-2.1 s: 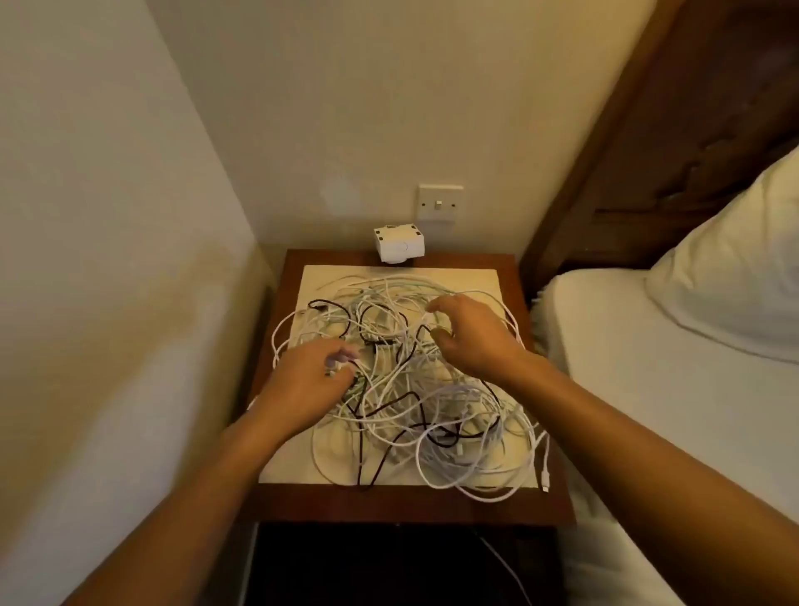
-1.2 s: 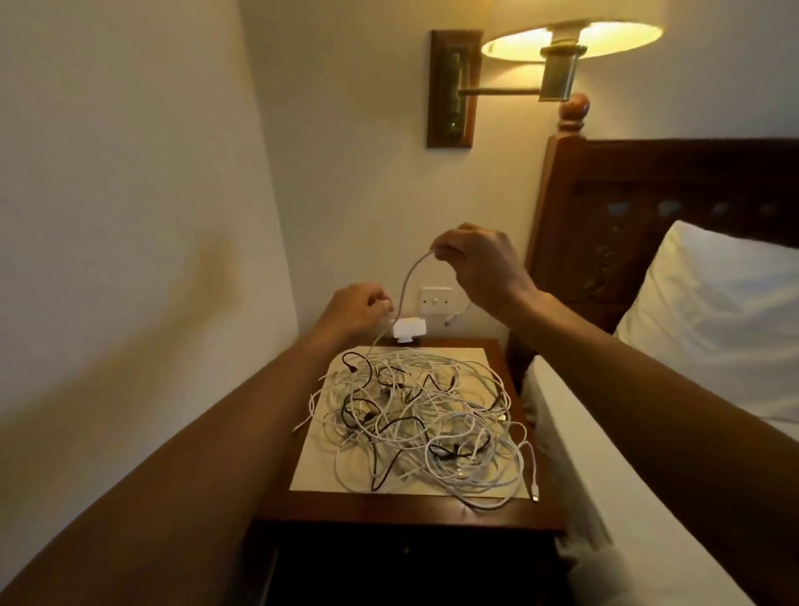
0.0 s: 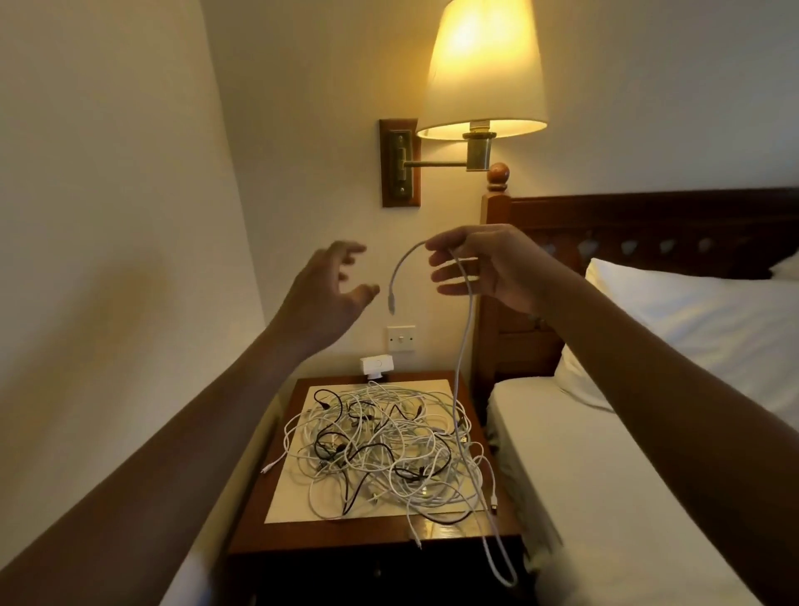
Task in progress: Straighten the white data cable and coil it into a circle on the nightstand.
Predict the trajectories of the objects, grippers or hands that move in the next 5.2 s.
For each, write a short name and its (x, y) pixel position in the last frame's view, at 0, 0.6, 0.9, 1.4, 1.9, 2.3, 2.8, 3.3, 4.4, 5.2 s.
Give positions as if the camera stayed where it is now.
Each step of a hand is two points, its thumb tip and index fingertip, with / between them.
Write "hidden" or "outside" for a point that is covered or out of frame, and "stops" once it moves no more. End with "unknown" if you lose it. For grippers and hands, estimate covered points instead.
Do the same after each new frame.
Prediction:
white data cable: (463, 350) (397, 321) (439, 416) (393, 377) (356, 428) (337, 376) (362, 416) (303, 384) (330, 463) (332, 494)
left hand: (379, 285)/(367, 249) (244, 262)/(259, 270) (241, 324)/(267, 325) (327, 341)/(343, 359) (358, 413)/(384, 424) (308, 339)/(343, 336) (337, 417)/(348, 454) (248, 372)/(269, 386) (308, 433)/(341, 450) (336, 501)/(335, 521)
right hand: (456, 257)/(428, 254) (483, 358)/(486, 382) (536, 462)/(531, 468) (414, 396)/(404, 416) (362, 404)/(369, 412) (368, 444)/(358, 458) (387, 387)/(389, 399) (456, 503)/(459, 527) (381, 449)/(372, 455) (408, 465)/(402, 467)

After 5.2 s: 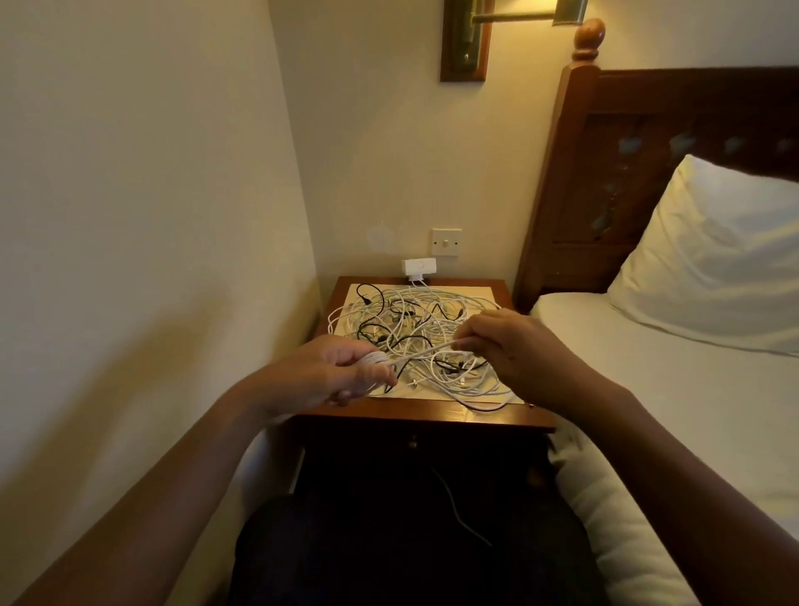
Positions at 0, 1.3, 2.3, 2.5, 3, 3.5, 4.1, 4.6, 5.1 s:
white data cable: (385, 361) (414, 401) (402, 397) (409, 408) (419, 407) (415, 409) (415, 405) (404, 405) (410, 418)
left hand: (390, 365)/(387, 385) (407, 373)/(423, 383) (385, 366)/(404, 372) (397, 367)/(413, 378) (391, 390)/(407, 371) (404, 395)/(409, 393) (401, 394)/(404, 381) (389, 385)/(394, 375) (396, 410)/(408, 387)
right hand: (462, 343)/(455, 346) (416, 405)/(412, 412) (416, 415)/(394, 395) (423, 396)/(401, 400) (429, 403)/(417, 417) (432, 406)/(418, 399) (432, 401)/(428, 402) (427, 406)/(423, 402) (445, 393)/(440, 391)

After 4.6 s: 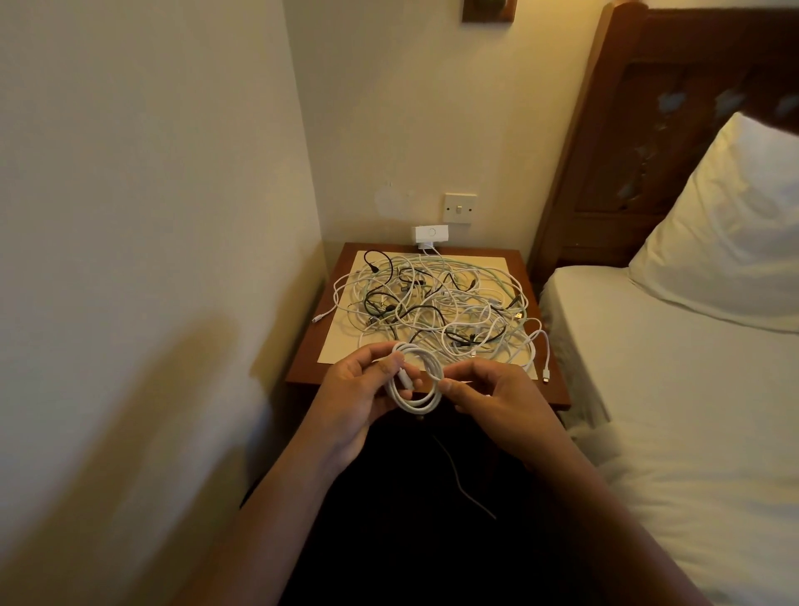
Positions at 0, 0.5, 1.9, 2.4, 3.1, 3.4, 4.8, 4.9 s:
left hand: (400, 357)/(405, 347) (406, 383)/(421, 360) (439, 362)/(437, 356) (413, 329)/(421, 327) (403, 356)/(407, 341) (395, 359)/(400, 344) (404, 370)/(424, 367) (411, 374)/(421, 363)
right hand: (440, 380)/(436, 376) (460, 367)/(455, 365) (465, 358)/(462, 351) (450, 366)/(443, 358) (443, 378)/(440, 372) (432, 395)/(435, 385) (440, 381)/(433, 371) (438, 379)/(432, 369)

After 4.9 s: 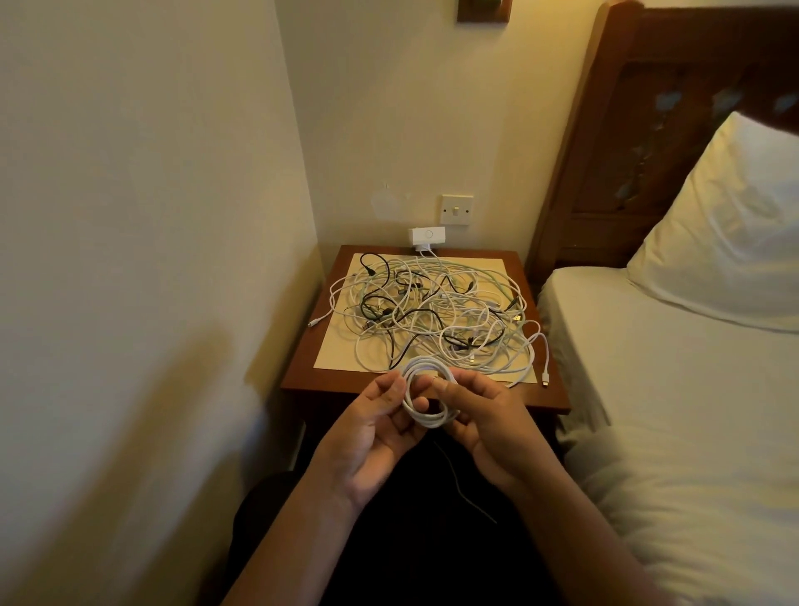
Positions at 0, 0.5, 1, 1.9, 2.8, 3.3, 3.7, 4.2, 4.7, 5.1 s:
white data cable: (428, 391) (428, 428) (423, 419) (331, 364) (327, 369) stops
white data cable: hidden hidden hidden hidden (478, 246) (525, 45) (517, 7) (474, 163) (477, 309) (514, 259)
left hand: (409, 381)/(418, 369) (425, 408)/(427, 380) (412, 404)/(421, 381) (323, 358)/(322, 348) (358, 296)/(365, 290) (496, 111)/(465, 69) (436, 41)/(445, 68) (404, 181)/(396, 204) (425, 234)/(421, 263) (399, 281)/(387, 299)
right hand: (436, 386)/(430, 375) (434, 396)/(426, 392) (442, 413)/(436, 384) (442, 381)/(434, 364) (491, 239)/(488, 245) outside (675, 18)/outside (565, 151)/(543, 187) (470, 305)/(468, 244) (503, 238)/(482, 269)

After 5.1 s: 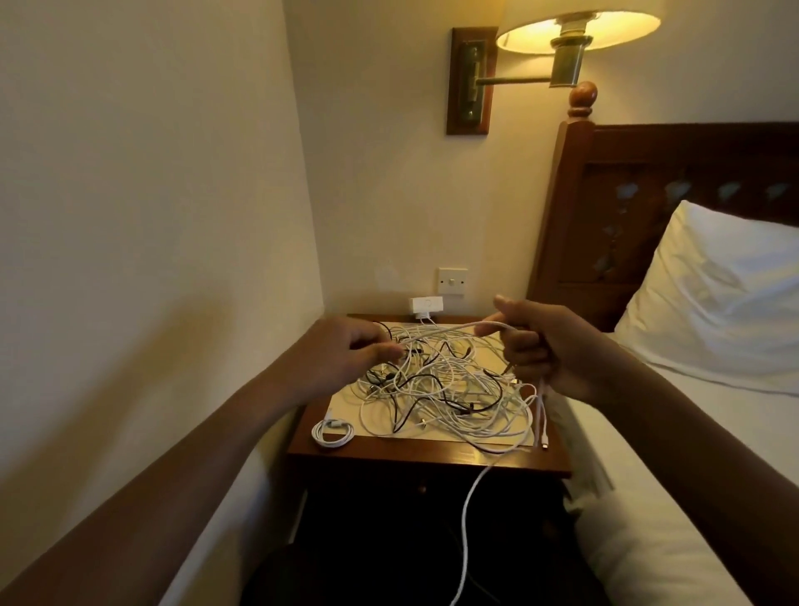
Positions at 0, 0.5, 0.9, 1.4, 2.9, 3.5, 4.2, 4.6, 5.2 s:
white data cable: (499, 327) (459, 394) (449, 357) (470, 425) (408, 411) (404, 403) (404, 393) (409, 383) (414, 429)
left hand: (404, 347)/(394, 362) (414, 325)/(407, 344) (371, 327)/(375, 359) (382, 343)/(402, 361) (414, 366)/(429, 371) (325, 357)/(327, 376) (369, 357)/(386, 377) (383, 341)/(410, 345) (404, 400)/(421, 434)
right hand: (490, 310)/(474, 336) (440, 372)/(420, 359) (480, 368)/(470, 387) (475, 454)/(471, 404) (408, 426)/(408, 440) (491, 454)/(481, 463) (503, 471)/(491, 438) (428, 454)/(413, 462) (445, 406)/(434, 409)

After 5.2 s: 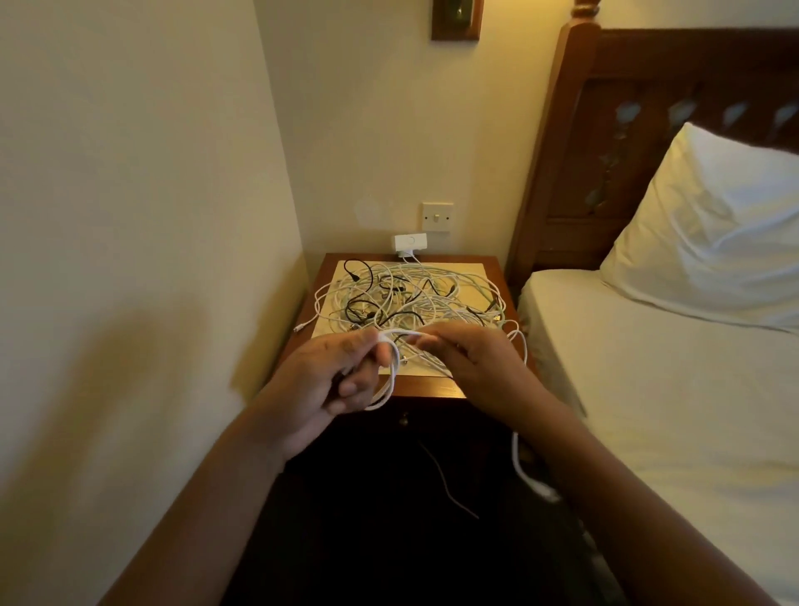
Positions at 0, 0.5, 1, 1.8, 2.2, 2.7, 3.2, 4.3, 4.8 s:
white data cable: (388, 362) (383, 364) (368, 380) (378, 395) (399, 422) (402, 399) (401, 400) (415, 382) (412, 401)
left hand: (376, 331)/(395, 366) (390, 344)/(392, 364) (361, 358)/(364, 385) (376, 364)/(388, 388) (402, 393)/(409, 421) (387, 369)/(394, 401) (398, 377)/(411, 394) (404, 373)/(421, 374) (367, 400)/(393, 377)
right hand: (423, 339)/(411, 343) (400, 395)/(396, 400) (445, 377)/(440, 390) (439, 383)/(429, 376) (462, 361)/(454, 350) (424, 388)/(421, 384) (404, 405)/(393, 399) (430, 392)/(426, 375) (428, 406)/(424, 390)

